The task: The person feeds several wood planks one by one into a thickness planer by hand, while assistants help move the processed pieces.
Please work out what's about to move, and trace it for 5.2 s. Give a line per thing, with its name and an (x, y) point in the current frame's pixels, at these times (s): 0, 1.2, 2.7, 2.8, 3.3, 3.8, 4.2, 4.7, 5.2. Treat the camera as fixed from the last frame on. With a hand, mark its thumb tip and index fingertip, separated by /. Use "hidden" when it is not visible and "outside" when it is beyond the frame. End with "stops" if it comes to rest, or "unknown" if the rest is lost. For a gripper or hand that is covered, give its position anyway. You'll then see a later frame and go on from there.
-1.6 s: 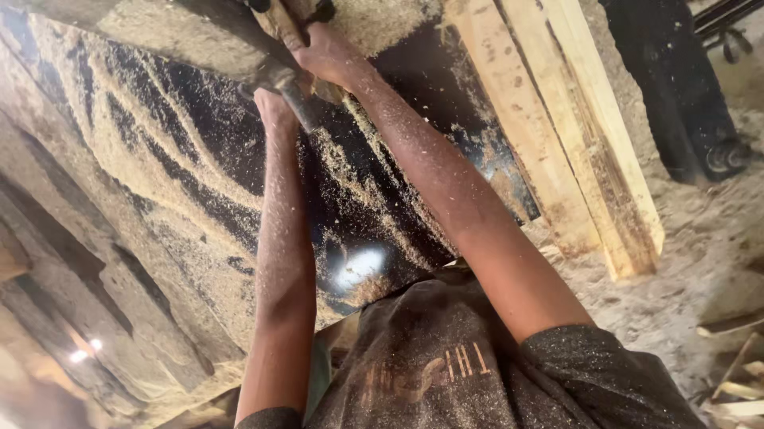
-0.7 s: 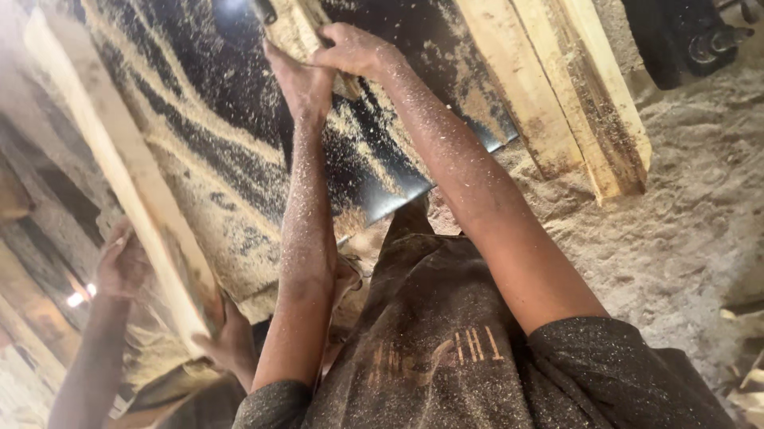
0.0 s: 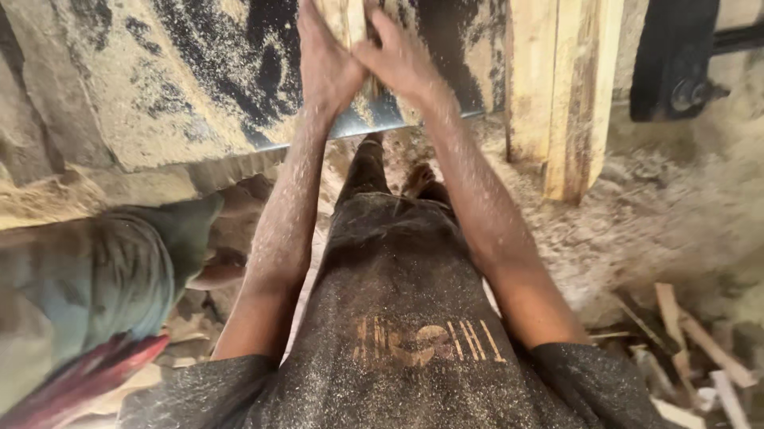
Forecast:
pale plank with split end: (363, 36) outside (549, 83) stops
narrow plank with orange edge: hidden hidden outside outside (287, 60) (252, 42) outside (152, 4) (152, 4)
long pinkish plank: hidden hidden outside outside (287, 61) (353, 53) (480, 95) (500, 78) (509, 74)
right hand: (357, 48)/(361, 12) (372, 114)/(407, 67) outside outside (315, 137)/(329, 117) (413, 207)/(444, 170) (465, 241)/(505, 214) (489, 226)/(520, 218) (366, 126)/(381, 123)

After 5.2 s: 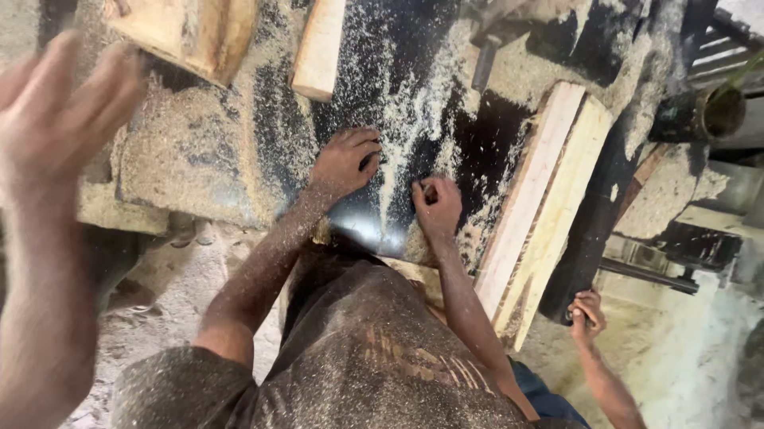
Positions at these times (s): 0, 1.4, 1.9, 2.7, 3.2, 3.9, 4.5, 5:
pale plank with bark edges: hidden hidden hidden outside (470, 34) (507, 8) (488, 43) (413, 153)
thin flat pale board: hidden hidden hidden hidden hidden (490, 4) (471, 41) (397, 152)
left hand: (377, 157)/(376, 148) (377, 143)/(377, 141) (389, 144)/(389, 142) (405, 139)/(399, 139) (408, 125)/(404, 128) (514, 84)/(477, 21) (485, 112)/(454, 56) (413, 235)/(377, 179)
right hand: (415, 186)/(423, 188) (441, 154)/(439, 149) (461, 136)/(459, 122) (468, 34)/(482, 34) (454, 74)/(479, 68) (469, 98)/(486, 94) (447, 129)/(468, 125) (377, 244)/(389, 237)

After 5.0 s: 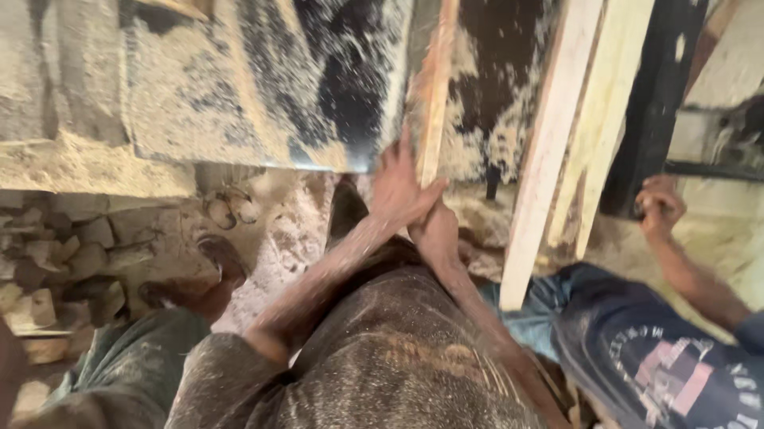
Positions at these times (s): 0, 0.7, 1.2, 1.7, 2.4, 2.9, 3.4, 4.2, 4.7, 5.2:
narrow plank with orange edge: outside outside outside outside (464, 16) (422, 133) (339, 161) (466, 126) (506, 289) hidden
pale plank with bark edges: (437, 89) (464, 111) (610, 88) (625, 122) stops
thin flat pale board: (418, 89) (321, 80) (376, 94) hidden hidden hidden hidden hidden hidden hidden
narrow whitish plank: hidden hidden outside outside (480, 27) (433, 124) (424, 179) (696, 292) stops
left hand: (444, 180)/(399, 122) (377, 211)/(378, 206) (469, 261)/(475, 222) (141, 9)/outside (402, 120)/(392, 119) (405, 232)/(381, 191) (335, 213)/(317, 198) (413, 271)/(402, 253) (481, 275)/(482, 265) (505, 225)/(523, 200)
right hand: (407, 194)/(420, 187) (455, 221)/(489, 175) (564, 182)/(611, 155) (518, 114)/(525, 100) (458, 33)/(494, 8) (394, 146)/(425, 125) (390, 226)/(427, 206) (404, 192)/(450, 161) (437, 228)/(456, 203) (535, 351)/(542, 353)

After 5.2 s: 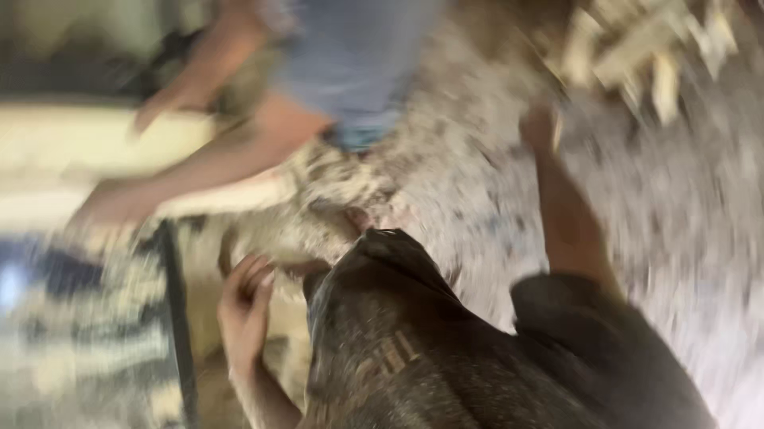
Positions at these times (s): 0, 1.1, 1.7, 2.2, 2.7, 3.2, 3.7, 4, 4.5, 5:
orange spotted wood slab: hidden hidden hidden (119, 196) (148, 189) (170, 199) (245, 242) (219, 206) (206, 194) (206, 130)
thick wavy-edged plank: hidden (86, 253) (86, 253) (130, 226) (131, 205) (149, 213) (199, 296) (202, 297) (153, 297) (84, 321)
left hand: (268, 281)/(255, 257) (263, 296)/(267, 300) (253, 283)/(257, 289) (158, 209)/(137, 245) (167, 197)/(128, 227) (199, 206)/(157, 239) (336, 274)/(268, 297) (310, 269)/(252, 292) (221, 276)/(167, 299) (195, 291)/(174, 308)
right hand: (519, 107)/(527, 93) (271, 219)/(276, 214) (246, 211)/(248, 205) (144, 192)/(166, 201) (160, 201)/(171, 192) (191, 216)/(193, 205) (294, 244)/(295, 235) (289, 256)/(280, 254) (285, 199)/(266, 180) (292, 165)/(285, 129)

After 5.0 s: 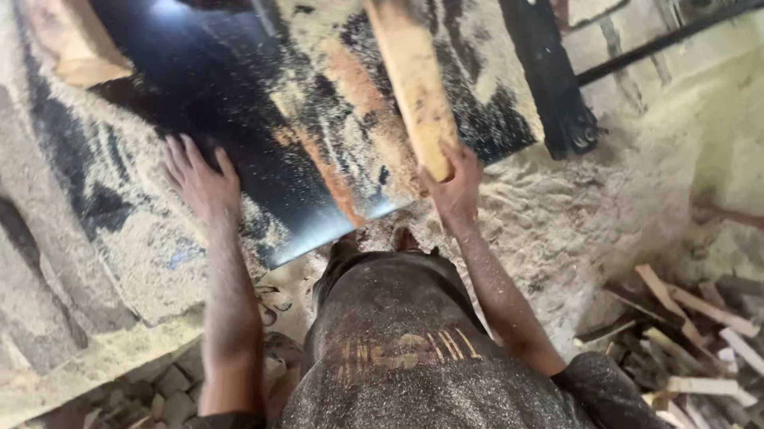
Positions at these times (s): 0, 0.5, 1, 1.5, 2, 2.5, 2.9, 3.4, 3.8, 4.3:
orange spotted wood slab: (414, 89) (454, 73) (489, 78) stops
wide curved wood slab: (24, 125) (24, 125) (24, 125) (254, 69) (255, 79) (263, 116) (271, 155) (209, 81) (142, 18) (142, 18)
left hand: (216, 147)/(175, 134) (305, 182)/(266, 165) (278, 201)/(259, 185) (304, 96)/(209, 70) (307, 100)/(222, 61) (310, 185)/(242, 149) (362, 284)/(295, 254) (297, 181)/(218, 138) (269, 202)/(233, 200) outside
right hand: (415, 174)/(440, 147) (441, 121)/(463, 90) (383, 150)/(384, 135) (310, 96)/(315, 82) (279, 108)/(290, 80) (298, 193)/(307, 147) (337, 262)/(344, 197) (267, 146)/(272, 96) (345, 148)/(340, 111) (381, 215)/(376, 198)

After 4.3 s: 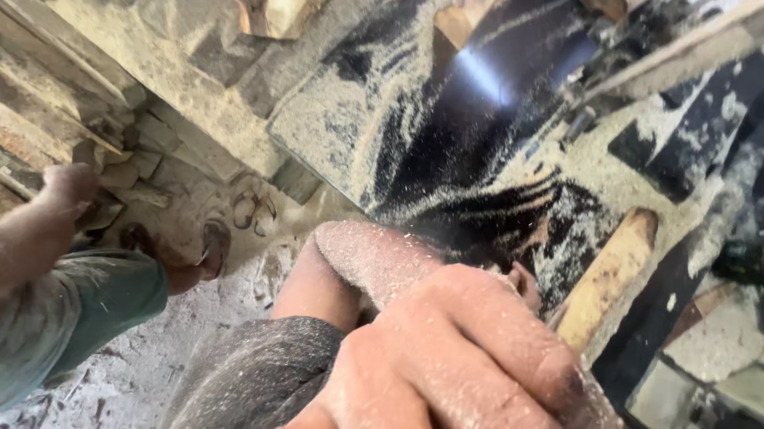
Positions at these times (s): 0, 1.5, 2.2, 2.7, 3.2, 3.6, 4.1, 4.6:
wide curved wood slab: (572, 49) (572, 49) (572, 49) (572, 49) (554, 97) (530, 106) (515, 121) (489, 149)
left hand: (433, 356)/(463, 400) (439, 179)/(433, 141) (447, 163)/(442, 133) (445, 163)/(440, 135) (546, 114)/(534, 41) (553, 104)/(548, 39) (514, 152)/(509, 84) (436, 247)/(415, 172)
right hand: (477, 263)/(482, 251) (498, 249)/(507, 242) (508, 239)/(512, 236) (514, 234)/(517, 230) (550, 114)/(552, 116) (545, 95)/(556, 98) (490, 138)/(510, 137) (433, 213)/(451, 210)

